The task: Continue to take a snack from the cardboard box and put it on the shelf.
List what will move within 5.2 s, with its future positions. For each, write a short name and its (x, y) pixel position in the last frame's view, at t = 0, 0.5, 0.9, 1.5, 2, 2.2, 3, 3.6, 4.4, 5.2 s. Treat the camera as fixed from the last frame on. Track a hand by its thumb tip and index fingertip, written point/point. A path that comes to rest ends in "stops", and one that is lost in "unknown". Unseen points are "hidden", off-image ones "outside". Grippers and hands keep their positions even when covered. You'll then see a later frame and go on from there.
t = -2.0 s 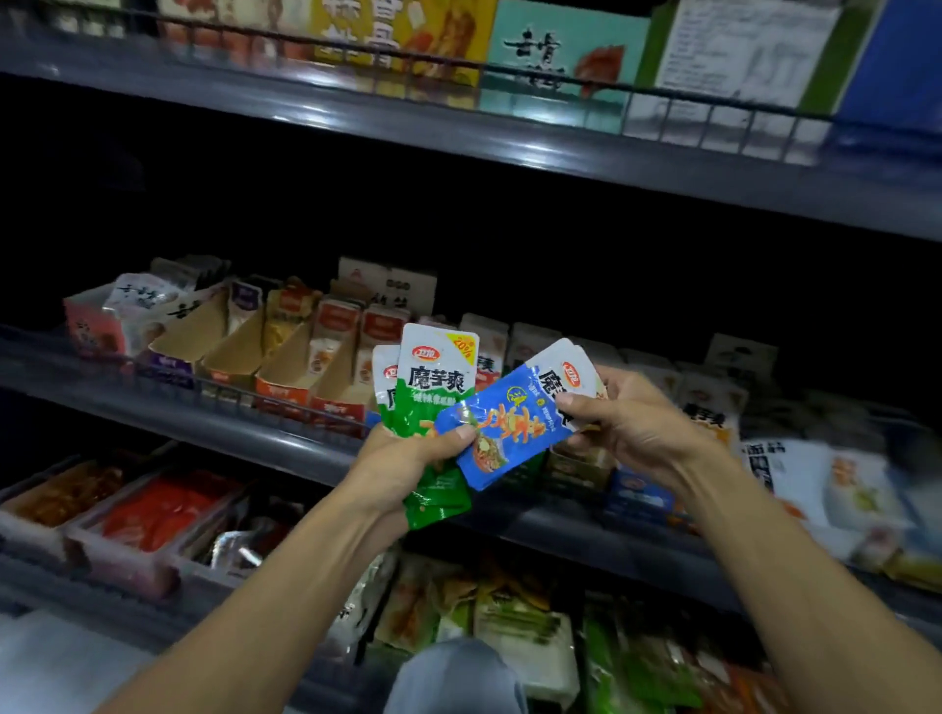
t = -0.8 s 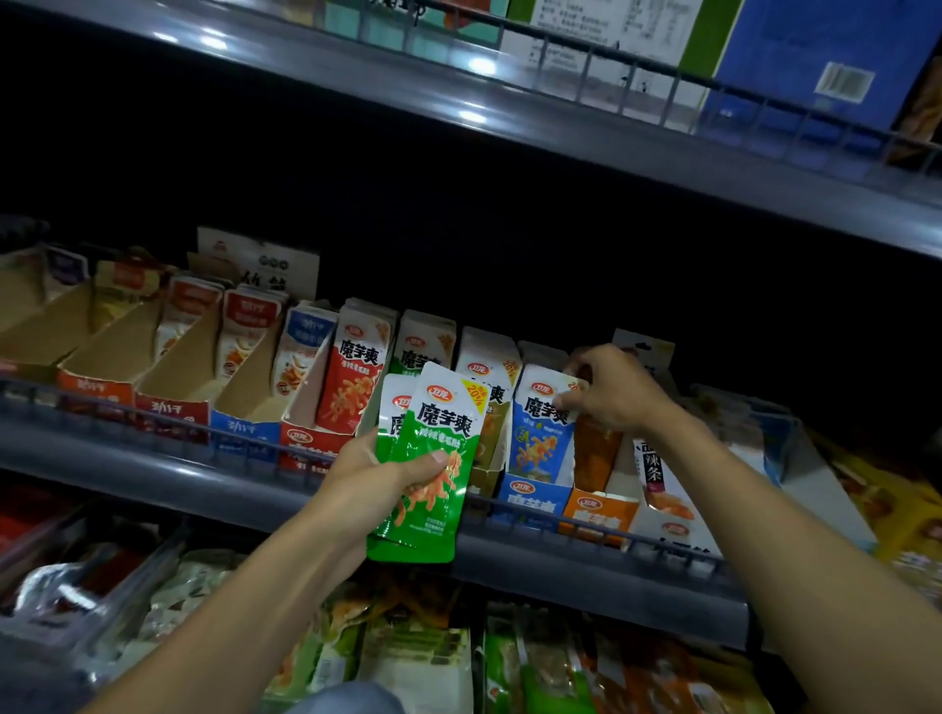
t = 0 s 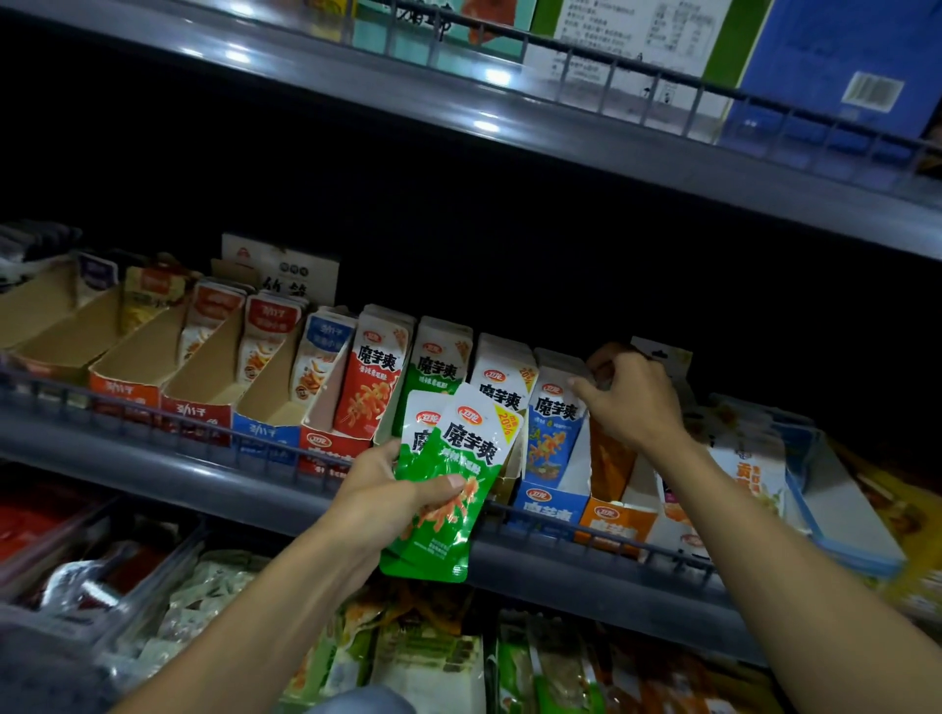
blue konjac snack packets: (552, 424) (538, 440) (538, 440) (538, 440) (538, 440) (538, 440) (538, 440) (538, 440) hidden hidden
pair of green konjac snack packets: (446, 481) (459, 480) (445, 443) (452, 416) (442, 378) (432, 391) (427, 388) (424, 386) (389, 410) hidden
left hand: (472, 474)/(424, 428) (473, 491)/(463, 458) (399, 471)/(403, 449) (409, 454)/(411, 437) (400, 454)/(389, 423) (399, 454)/(390, 429) (397, 455)/(391, 432) (389, 443)/(386, 418) (326, 449)/(322, 432) outside
right hand: (571, 378)/(597, 388) (475, 431)/(477, 420) (476, 408)/(479, 407) (490, 392)/(486, 387) (462, 351)/(456, 309) (443, 367)/(452, 320) (447, 367)/(452, 338) (448, 345)/(455, 332) (341, 342)/(354, 329) outside

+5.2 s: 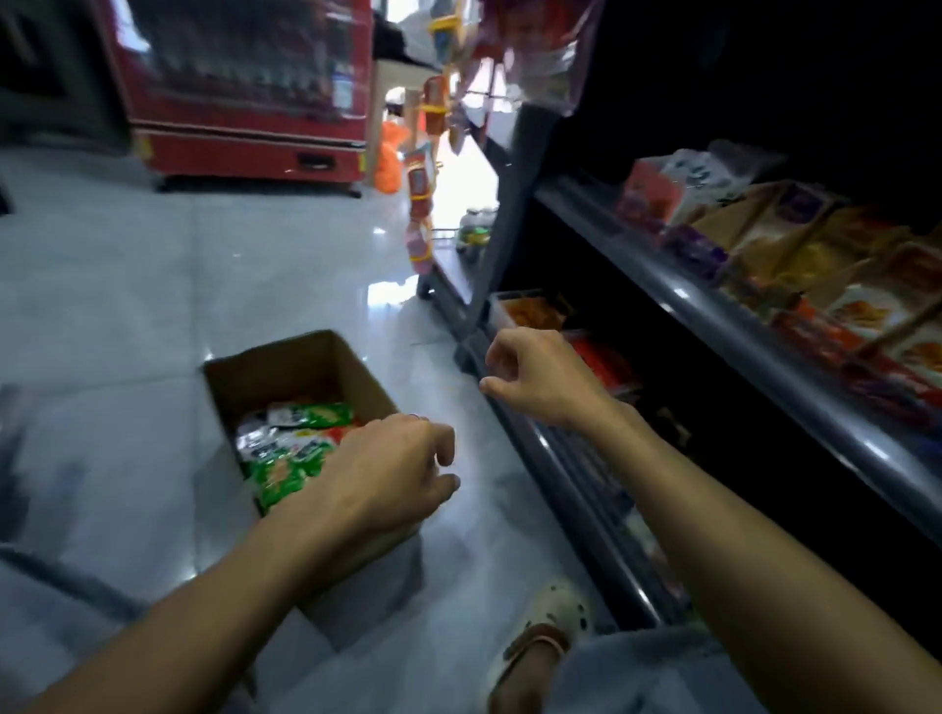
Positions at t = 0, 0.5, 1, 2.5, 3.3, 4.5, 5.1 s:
red konjac snack packet: hidden (324, 428) (340, 438) (318, 380) (390, 346) (682, 291) outside
green konjac snack packet: hidden (304, 447) (313, 459) (295, 413) (288, 453) (636, 352) (924, 450)
orange konjac snack packets: hidden hidden hidden hidden (362, 414) hidden outside
green konjac snack packet: hidden hidden hidden (355, 434) (388, 422) (614, 429) (848, 521)
gold konjac snack packets: hidden hidden hidden (302, 449) (317, 413) (566, 286) (857, 325)
left hand: (466, 472)/(454, 462) (269, 479)/(250, 458) (276, 487)/(235, 455) (276, 477)/(226, 451) (309, 403)/(293, 405) (657, 331)/(639, 320) outside
right hand: (481, 382)/(493, 369) (319, 444)/(327, 432) (309, 460)/(341, 430) (319, 403)/(321, 384) (375, 371)/(378, 357) (680, 290)/(687, 288) outside

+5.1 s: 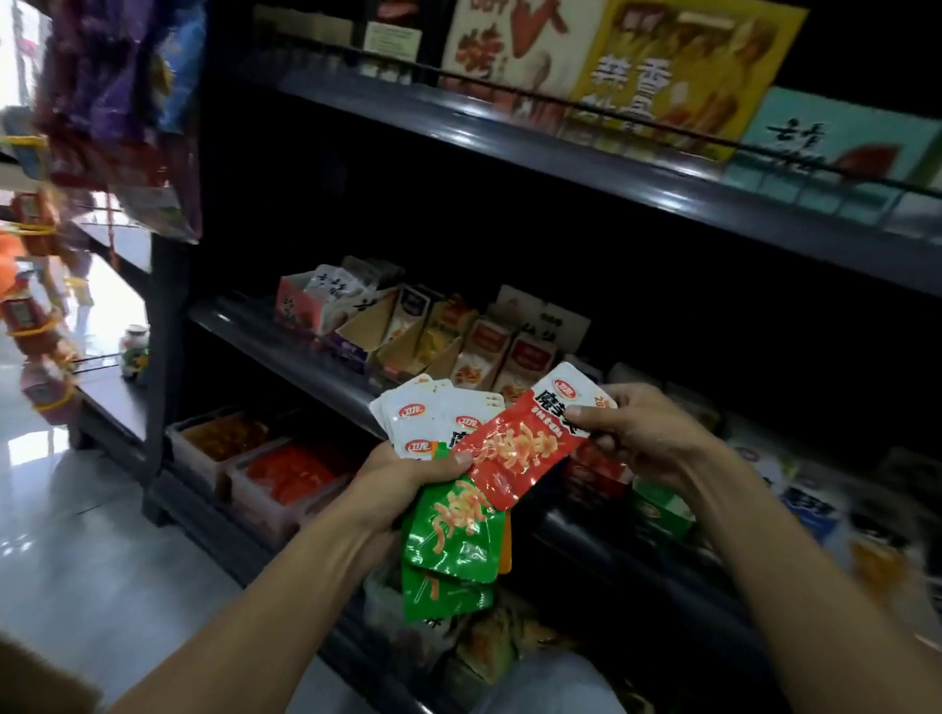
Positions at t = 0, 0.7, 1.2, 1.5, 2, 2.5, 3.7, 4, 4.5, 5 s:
red konjac snack packet: (531, 436) (640, 413) (615, 425) (612, 430) (629, 419) stops
green konjac snack packet: (459, 493) (545, 470) (541, 479) (536, 481) (550, 476) (569, 462) (743, 453) (734, 432) (672, 460) (667, 453)
orange konjac snack packets: (503, 542) (543, 531) (565, 525) (578, 521) (559, 540) (534, 468) (602, 472) (609, 465) (615, 466) (602, 478)
green konjac snack packet: (439, 567) (533, 532) (529, 542) (525, 545) (536, 542) (528, 517) (574, 530) (584, 530) (590, 522) (579, 530)
gold konjac snack packets: (409, 412) (482, 409) (480, 417) (476, 421) (480, 425) (469, 420) (520, 426) (524, 422) (535, 415) (524, 426)
left hand: (477, 470)/(474, 443) (550, 444)/(535, 435) (546, 454)/(533, 442) (542, 459)/(530, 448) (553, 450)/(537, 452) (534, 457)/(539, 446) (592, 469)/(582, 450) (595, 459)/(585, 442) (603, 460)/(596, 446) (592, 470)/(585, 455)
right hand: (570, 415)/(573, 417) (662, 390)/(671, 392) (645, 402)/(655, 392) (642, 400)/(654, 395) (551, 462)/(561, 450) (558, 470)/(565, 456) (786, 437)/(786, 445) (756, 399)/(768, 393) (697, 433)/(710, 431) (701, 416)/(711, 417)

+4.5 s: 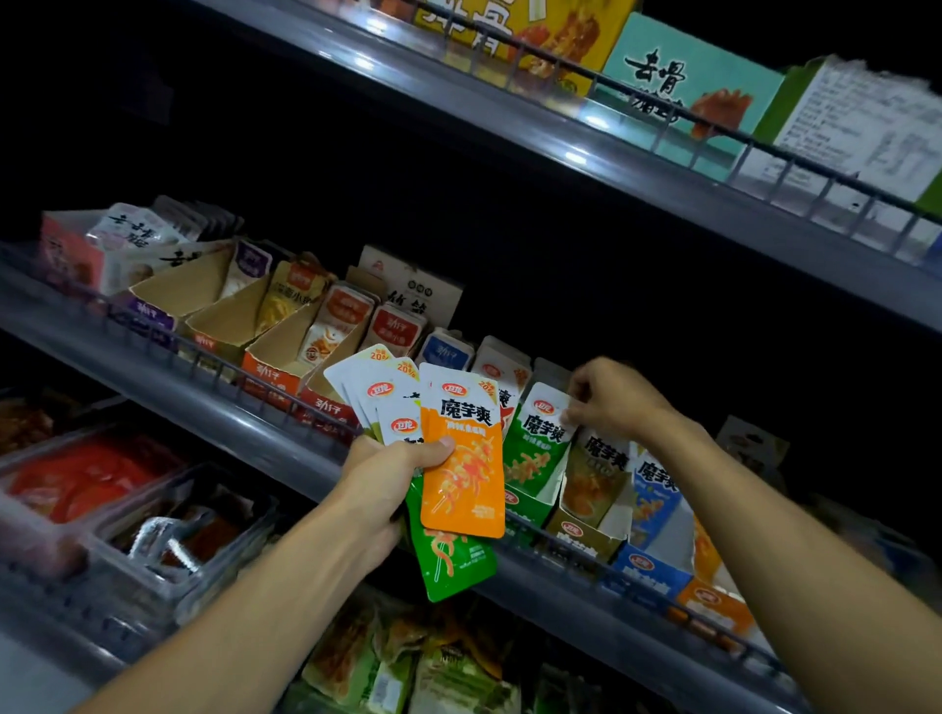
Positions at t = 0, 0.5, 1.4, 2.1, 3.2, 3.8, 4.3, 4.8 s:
green konjac snack packet: (536, 440) (534, 433) hidden (544, 420) stops
orange konjac snack packets: (462, 452) (451, 466) (499, 491) (688, 544) (707, 523) (703, 519) (723, 514) (723, 514)
green konjac snack packet: (436, 518) (424, 528) (456, 545) (620, 606) (656, 583) (653, 589) (653, 564) (581, 506)
gold konjac snack packets: (375, 395) (365, 408) (414, 408) (587, 470) (616, 467) (612, 495) (595, 537) (521, 516)
left hand: (454, 445)/(448, 429) (443, 457)/(437, 440) (494, 480)/(482, 447) (661, 576)/(646, 536) (683, 543)/(661, 515) (680, 551)/(657, 527) (636, 498)/(638, 499) (571, 526)/(573, 494)
right hand: (562, 411)/(574, 409) (568, 393)/(577, 394) (513, 437)/(516, 428) (722, 518)/(719, 512) (733, 506)/(745, 490) (736, 495)/(750, 471) (643, 533)/(647, 510) (575, 491)/(584, 478)

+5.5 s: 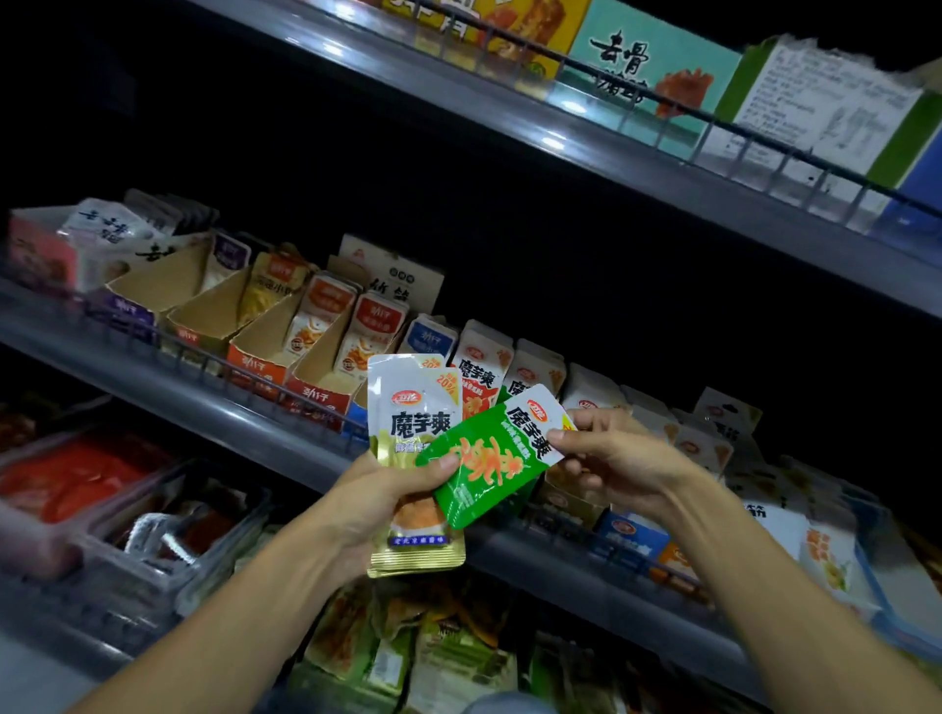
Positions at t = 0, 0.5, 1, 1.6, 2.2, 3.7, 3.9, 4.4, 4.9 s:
green konjac snack packet: (493, 456) (549, 403) (519, 409) (517, 413) (547, 401) stops
gold konjac snack packets: (415, 465) (424, 469) (419, 473) (426, 480) (524, 507) (606, 437) (590, 447) stops
left hand: (463, 476)/(459, 459) (444, 457)/(459, 466) (447, 471)/(444, 461) (462, 487)/(448, 464) (519, 472)/(515, 462) (568, 498)/(557, 469) (567, 499)/(558, 472) (568, 495)/(558, 470) (565, 485)/(557, 460)
right hand: (544, 442)/(541, 440) (583, 369)/(588, 376) (540, 380)/(549, 373) (534, 356)/(547, 354) (541, 475)/(537, 444) (611, 425)/(624, 387) (585, 433)/(598, 392) (581, 434)/(597, 387) (582, 408)/(605, 369)

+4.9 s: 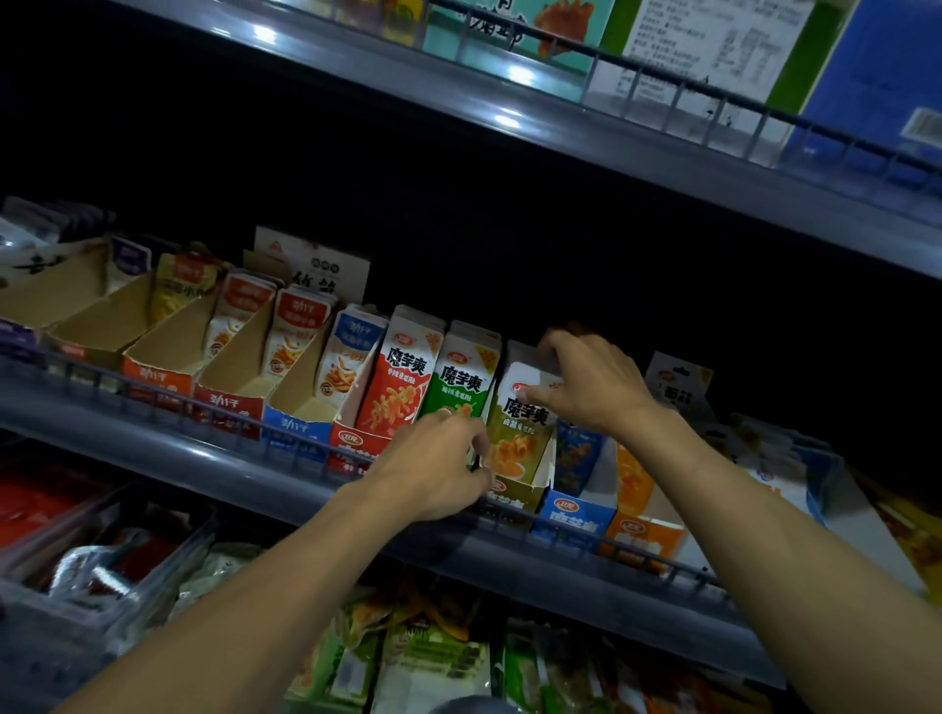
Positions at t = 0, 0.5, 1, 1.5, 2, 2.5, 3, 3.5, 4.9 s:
left hand: (497, 469)/(491, 443) (282, 535)/(265, 516) outside unknown
right hand: (516, 385)/(539, 343) (304, 414)/(320, 385) outside outside outside outside outside unknown

